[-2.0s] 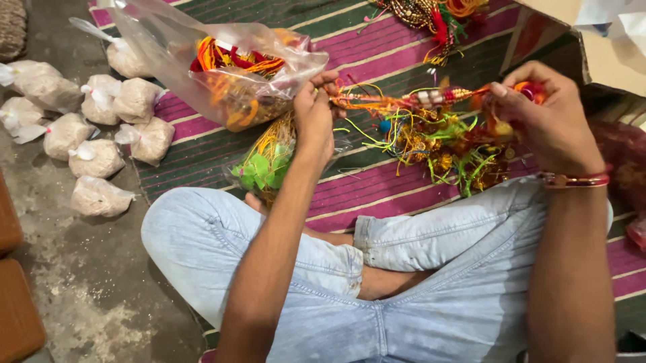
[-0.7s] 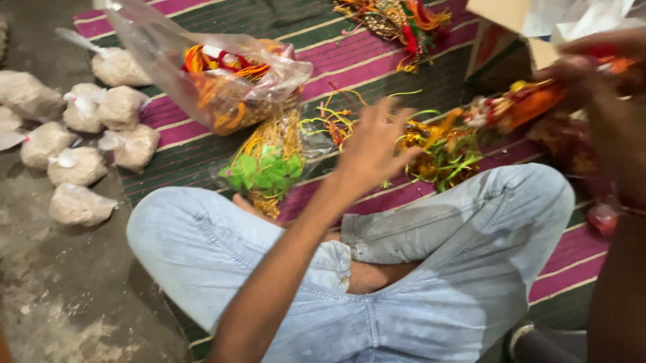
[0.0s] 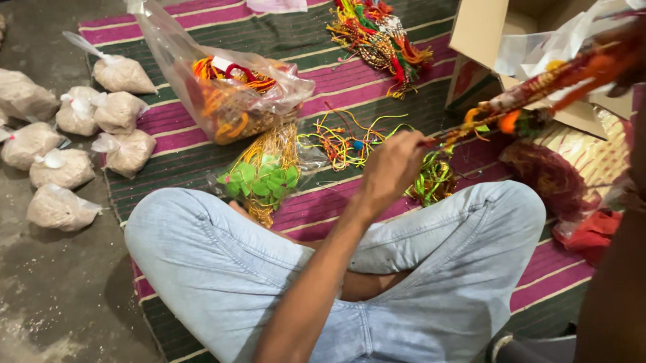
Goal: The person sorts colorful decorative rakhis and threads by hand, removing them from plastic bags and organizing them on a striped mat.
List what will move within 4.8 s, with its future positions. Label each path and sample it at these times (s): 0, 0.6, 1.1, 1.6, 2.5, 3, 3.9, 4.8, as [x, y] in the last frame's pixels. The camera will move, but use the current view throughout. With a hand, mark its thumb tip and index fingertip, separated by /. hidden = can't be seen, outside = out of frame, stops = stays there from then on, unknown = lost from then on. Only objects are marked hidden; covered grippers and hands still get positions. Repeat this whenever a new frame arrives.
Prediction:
orange and red beaded rakhi bundle: [515, 99] [389, 99] [328, 125] [345, 114] [338, 108] [329, 101] [321, 85] [361, 90]
left hand: [427, 149]/[426, 141] [387, 97]/[394, 89] [299, 76]/[316, 99] [288, 82]/[317, 67] [298, 56]/[351, 38] [268, 44]/[322, 27] [263, 58]/[303, 52] [317, 72]/[340, 89]
right hand: [586, 72]/[574, 68] [425, 64]/[432, 14] [358, 151]/[364, 141] [414, 121]/[408, 120] [369, 143]/[380, 96] [399, 116]/[392, 120] [535, 85]/[528, 82] [459, 102]/[459, 95]

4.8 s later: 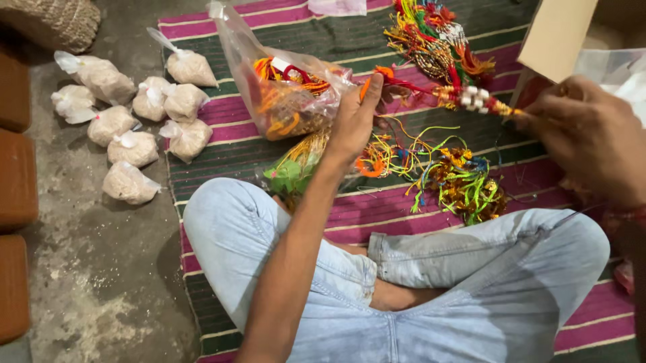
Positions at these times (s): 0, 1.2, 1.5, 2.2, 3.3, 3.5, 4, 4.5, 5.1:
orange and red beaded rakhi bundle: [419, 96] [389, 119] [383, 117] [398, 123] [388, 110] [373, 105] [351, 110] [352, 115] [293, 76]
thin red thread rakhi: hidden hidden hidden [411, 112] [416, 88] [416, 84] [466, 84] [479, 100] [448, 123]
left hand: [376, 74]/[396, 93] [392, 83]/[398, 106] [375, 74]/[381, 104] [406, 96]/[396, 122] [392, 88]/[384, 104] [381, 80]/[368, 99] [348, 59]/[372, 68] [358, 76]/[365, 92] [241, 39]/[280, 36]
right hand: [528, 116]/[529, 109] [406, 115]/[405, 90] [429, 108]/[426, 97] [408, 122]/[405, 110] [437, 92]/[438, 92] [451, 88]/[449, 89] [536, 69]/[532, 75] [549, 69]/[541, 78] [485, 106]/[485, 111]

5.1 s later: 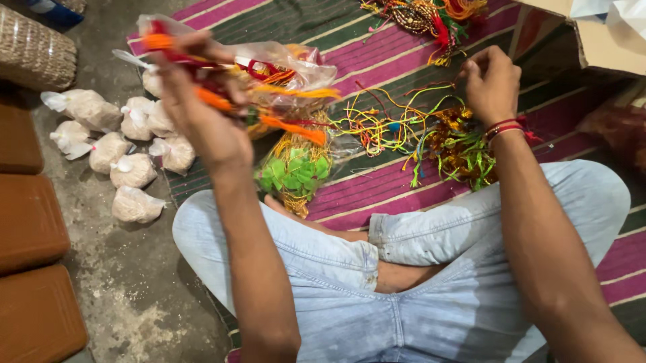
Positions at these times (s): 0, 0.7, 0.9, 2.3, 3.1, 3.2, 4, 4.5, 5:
orange and red beaded rakhi bundle: [230, 89] [201, 95] [218, 92] [257, 121] [377, 127] [368, 119] [346, 107] stops
thin red thread rakhi: [434, 88] [464, 79] [464, 79] hidden hidden hidden hidden hidden hidden
thin yellow-green thread rakhi: hidden [427, 90] [425, 93] [546, 103] [529, 135] stops
left hand: [160, 67]/[206, 50] [124, 84]/[175, 55] [152, 74]/[203, 53] [203, 73]/[249, 73] [358, 66]/[386, 79] [325, 62]/[357, 73] [278, 62]/[304, 59] [283, 62]/[300, 59] [274, 62]/[298, 64]
right hand: [471, 61]/[473, 66] [432, 113]/[443, 105] [419, 114]/[425, 107] [578, 130]/[596, 111] [389, 133]/[374, 134] [385, 132]/[374, 142] [392, 131]/[381, 150] [394, 133]/[384, 142] [399, 137]/[389, 133]

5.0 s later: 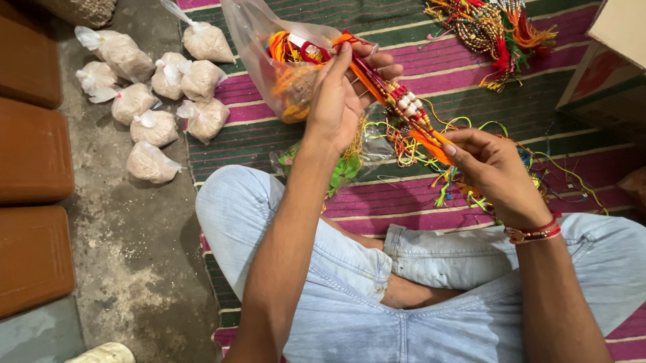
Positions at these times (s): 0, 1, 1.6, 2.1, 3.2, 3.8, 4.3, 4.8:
orange and red beaded rakhi bundle: [403, 103] [380, 106] [313, 34] [318, 55] hidden hidden hidden hidden
clear plastic bag of orange rakhis: [288, 66] [288, 66] [288, 66] [310, 69] [305, 69] [313, 65] [325, 68] [341, 70]
left hand: [342, 45]/[366, 52] [322, 30]/[341, 41] [272, 5]/[266, 12] [270, 53]/[269, 36] [253, 36]/[247, 41] [254, 28]/[223, 13] [275, 53]/[271, 30] [317, 80]/[305, 79]
right hand: [449, 149]/[438, 143] [425, 158]/[420, 151] [349, 27]/[338, 37] [380, 75]/[376, 56] [376, 75]/[364, 24] [478, 119]/[476, 89] [478, 133]/[476, 113] [492, 134]/[491, 115]

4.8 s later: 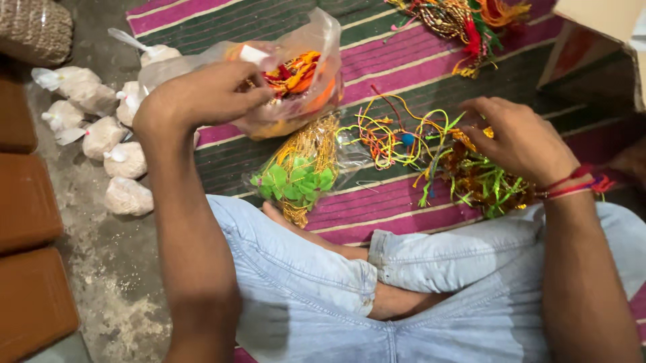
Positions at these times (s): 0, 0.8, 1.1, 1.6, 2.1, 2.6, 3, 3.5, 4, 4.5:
clear plastic bag of orange rakhis: [288, 83] [257, 120] stops
green and gold tinsel rakhi bundle: [485, 176] [486, 163] [451, 149] [422, 189] [421, 184] [401, 129] [423, 168] [482, 113] [481, 126] [500, 126]
left hand: [265, 96]/[255, 94] [390, 110]/[403, 86] [417, 111]/[412, 114] [418, 163]/[414, 157] [410, 247]/[399, 233] [361, 79]/[372, 79] [418, 125]/[415, 79] [399, 123]/[394, 85] [456, 163]/[416, 84] [409, 140]/[415, 99]
right hand: [464, 131]/[463, 108] [476, 128]/[479, 119] [479, 136]/[484, 122] [472, 136]/[479, 131] [420, 166]/[432, 157] [453, 144]/[459, 125] [468, 130]/[474, 120] [568, 81]/[576, 82] [524, 81]/[543, 77] outside/[629, 67]

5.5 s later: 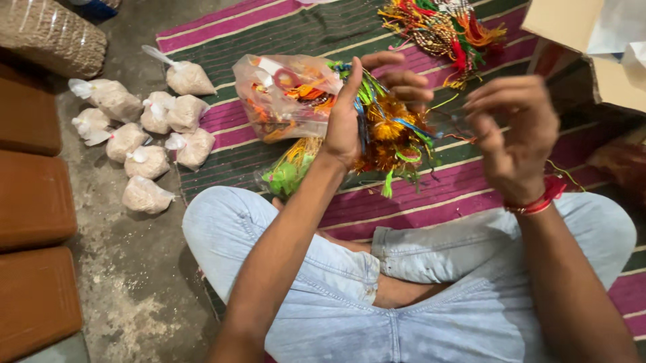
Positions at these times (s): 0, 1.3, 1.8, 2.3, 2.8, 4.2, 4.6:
green and gold tinsel rakhi bundle: [389, 126] [396, 102] [374, 103] [428, 155] [392, 125] [375, 112] [369, 116]
left hand: [353, 62]/[399, 64] [351, 66]/[381, 66] [347, 59]/[364, 67] [415, 160]/[413, 151] [370, 59]/[397, 82] [314, 59]/[341, 77] [314, 63]/[336, 77]
right hand: [471, 111]/[481, 94] [407, 148]/[414, 138] [459, 135]/[472, 149] [405, 187]/[413, 101] [387, 172]/[380, 155] [420, 151]/[412, 154] [422, 169]/[408, 176]

